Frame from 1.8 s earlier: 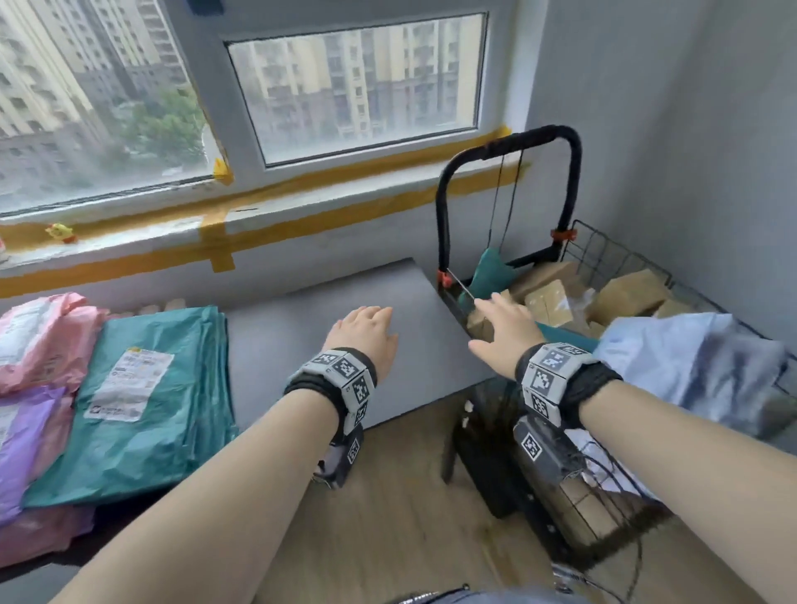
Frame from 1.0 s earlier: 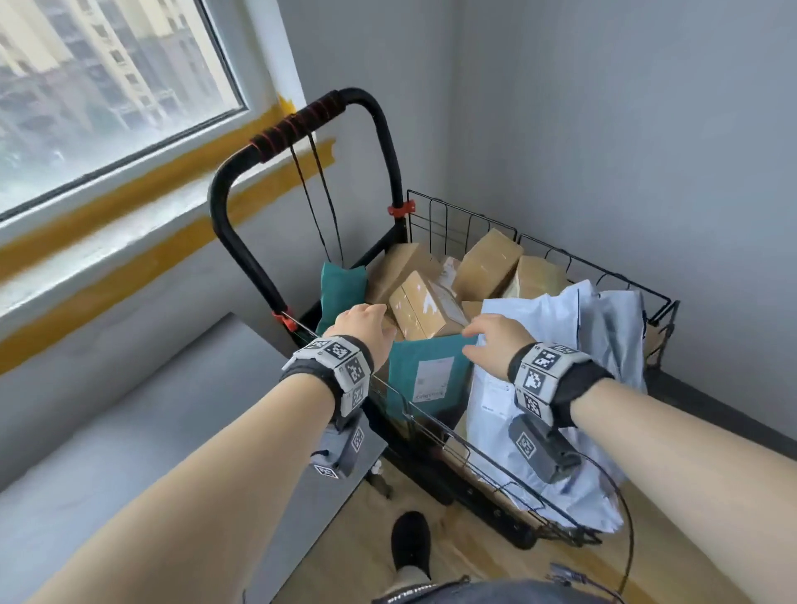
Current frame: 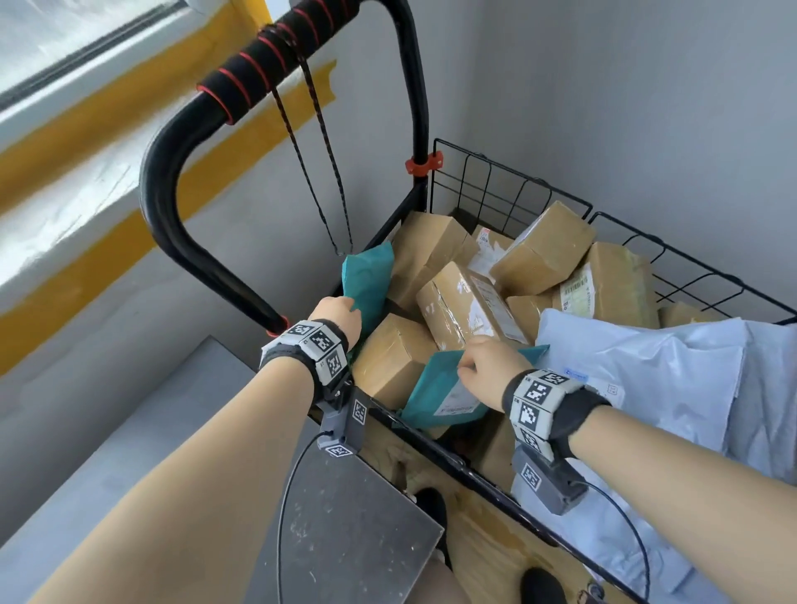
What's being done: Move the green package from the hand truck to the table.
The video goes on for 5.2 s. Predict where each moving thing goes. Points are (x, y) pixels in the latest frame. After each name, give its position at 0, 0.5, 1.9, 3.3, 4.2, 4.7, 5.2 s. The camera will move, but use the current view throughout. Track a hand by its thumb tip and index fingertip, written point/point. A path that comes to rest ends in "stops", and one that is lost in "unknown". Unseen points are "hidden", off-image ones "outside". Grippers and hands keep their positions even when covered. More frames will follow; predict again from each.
small green mailer bag: (367, 284) (382, 246) outside outside hidden hidden hidden
green mailer bag with white label: (458, 386) (511, 391) hidden outside outside outside outside
left hand: (350, 307)/(349, 309) (344, 303)/(356, 308) outside outside unknown
right hand: (462, 360)/(462, 371) (517, 327)/(531, 355) unknown

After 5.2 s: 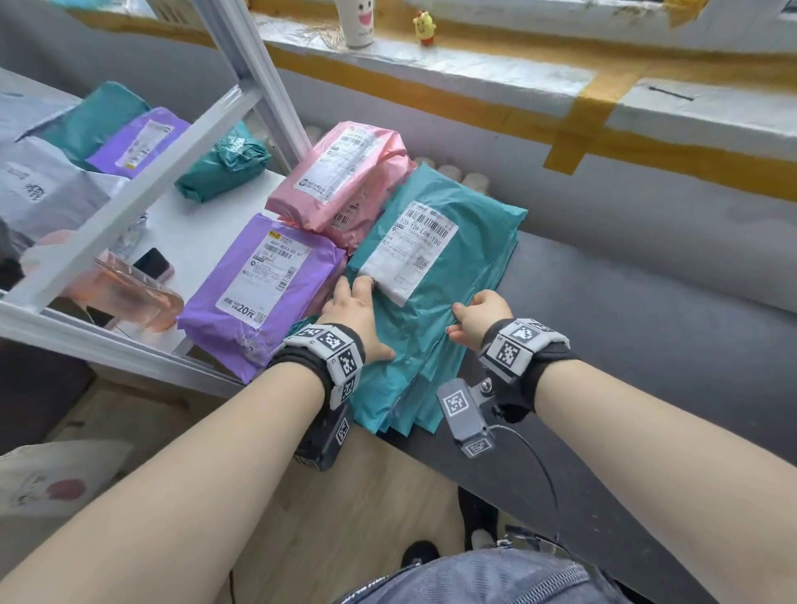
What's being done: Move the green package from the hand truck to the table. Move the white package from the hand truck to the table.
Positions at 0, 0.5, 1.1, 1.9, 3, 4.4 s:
green mailer bag with white label: (426, 268) (432, 258) (423, 262) (494, 230) stops
left hand: (396, 355)/(364, 284) (398, 346)/(398, 262) (392, 356)/(392, 270) (388, 343)/(390, 273) outside outside
right hand: (457, 306)/(469, 300) (442, 266)/(487, 222) (412, 278)/(421, 223) (428, 314)/(449, 264) outside unknown

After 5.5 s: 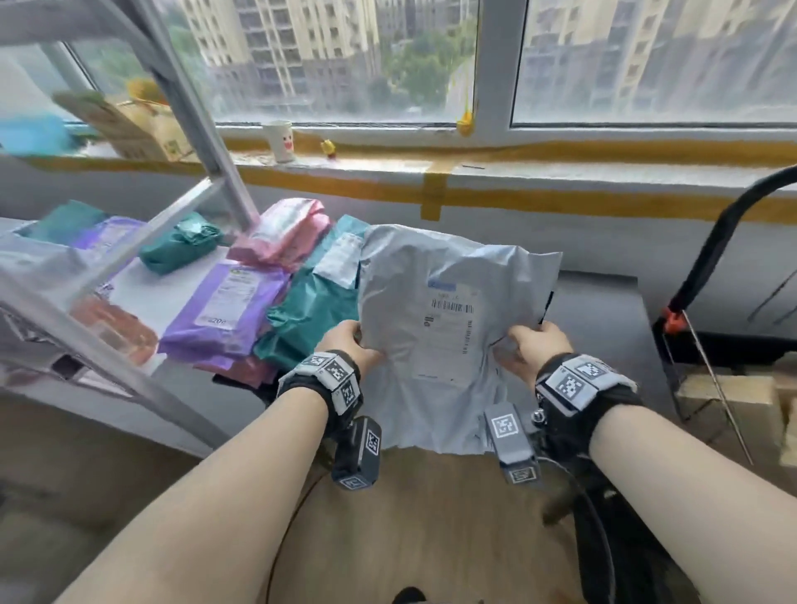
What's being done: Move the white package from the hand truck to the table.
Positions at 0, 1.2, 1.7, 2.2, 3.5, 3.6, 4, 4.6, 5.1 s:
white mailer bag: (446, 336) (317, 246) (312, 249) (298, 261) (316, 270) stops
left hand: (390, 353)/(373, 344) (312, 271)/(281, 246) (304, 277)/(281, 238) (282, 298)/(285, 245) (554, 371)/(554, 313) (634, 423)/(633, 358) outside outside outside
right hand: (504, 331)/(505, 329) (337, 259)/(355, 225) (323, 265)/(327, 230) (308, 295)/(302, 245) (625, 426)/(672, 412) (713, 501)/(771, 495) outside outside outside

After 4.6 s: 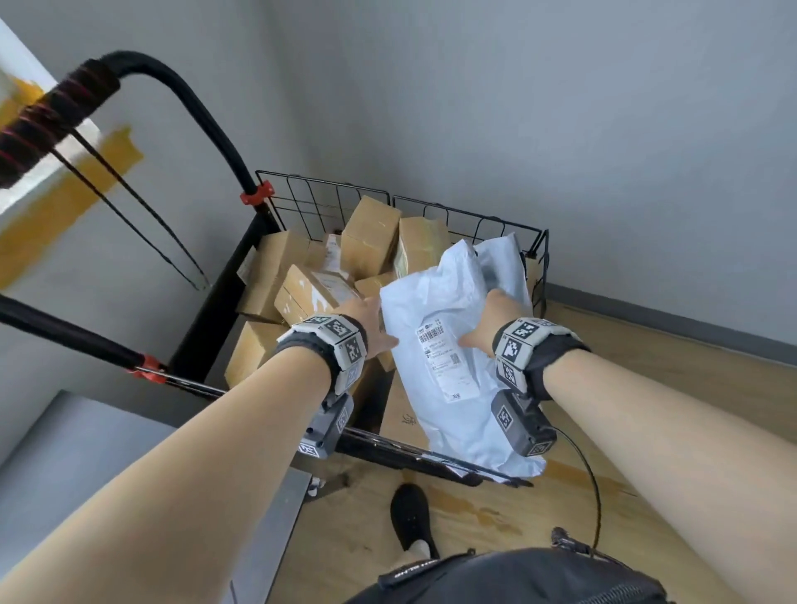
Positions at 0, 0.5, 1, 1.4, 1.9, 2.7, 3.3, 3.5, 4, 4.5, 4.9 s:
white mailer bag: (451, 355) (453, 336) (414, 282) (253, 573) hidden hidden outside outside outside hidden hidden
left hand: (395, 335)/(374, 300) (397, 323)/(366, 305) (404, 342)/(338, 354) outside unknown
right hand: (455, 344)/(483, 317) (467, 301)/(466, 305) (486, 232)/(490, 225) (288, 465)/(282, 455) unknown

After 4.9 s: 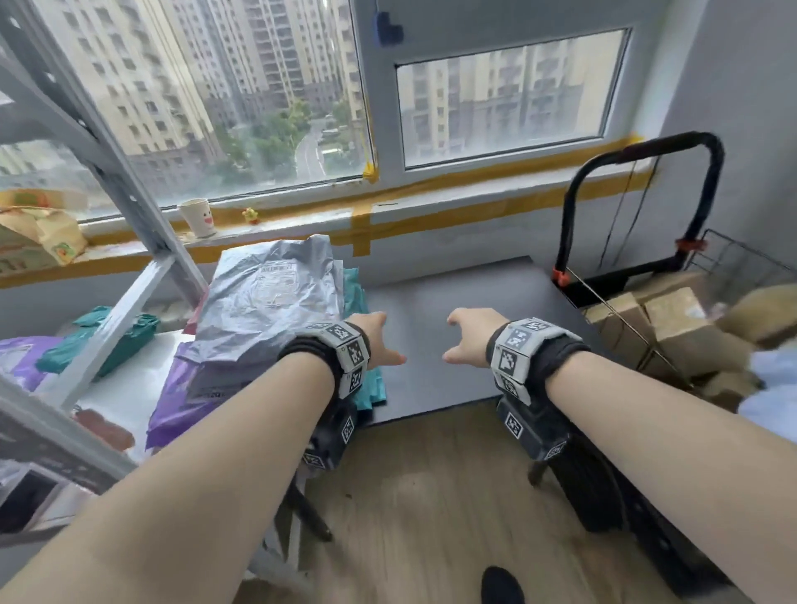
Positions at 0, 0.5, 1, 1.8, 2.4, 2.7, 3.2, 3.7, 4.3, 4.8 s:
white mailer bag: (772, 392) (772, 392) (772, 392) outside (753, 289) (632, 282) (383, 317) (288, 288) (270, 304) (279, 326)
left hand: (408, 355)/(381, 313) (702, 371)/(656, 323) outside (781, 373)/(751, 356) (748, 326)/(687, 275) (646, 318)/(633, 310) (317, 362)/(312, 352) (212, 318)/(200, 313) (254, 297)/(213, 285) (282, 331)/(238, 298)
right hand: (441, 354)/(451, 323) (751, 387)/(755, 366) outside outside outside (766, 283)/(766, 277) (475, 321)/(480, 308) (337, 293)/(344, 267) (285, 261)/(296, 246) (273, 306)/(252, 275)

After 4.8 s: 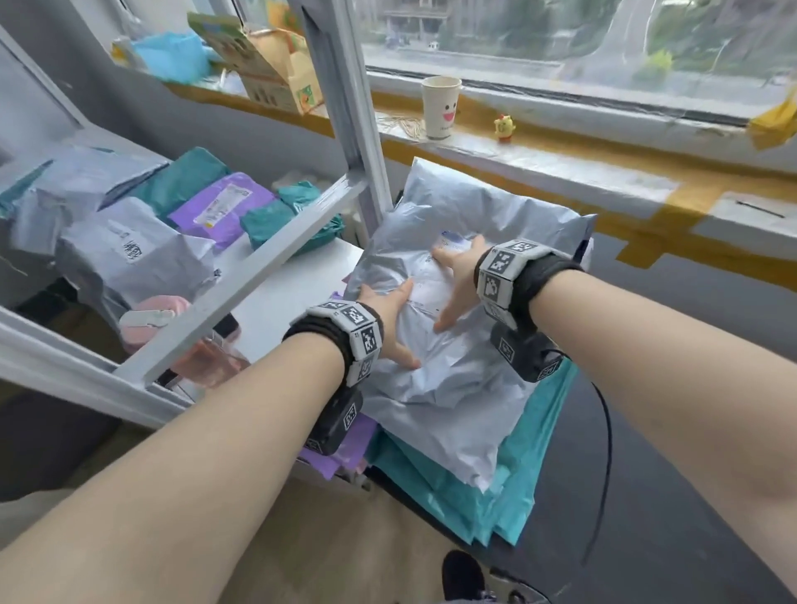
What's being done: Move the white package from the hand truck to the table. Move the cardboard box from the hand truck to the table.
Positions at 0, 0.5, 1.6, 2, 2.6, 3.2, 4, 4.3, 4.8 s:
white mailer bag: (455, 284) (459, 285) (480, 232) (480, 232) hidden hidden hidden hidden hidden
left hand: (427, 372)/(407, 274) (421, 369)/(409, 279) outside/(733, 575) unknown
right hand: (435, 331)/(440, 251) (432, 336)/(442, 263) outside unknown

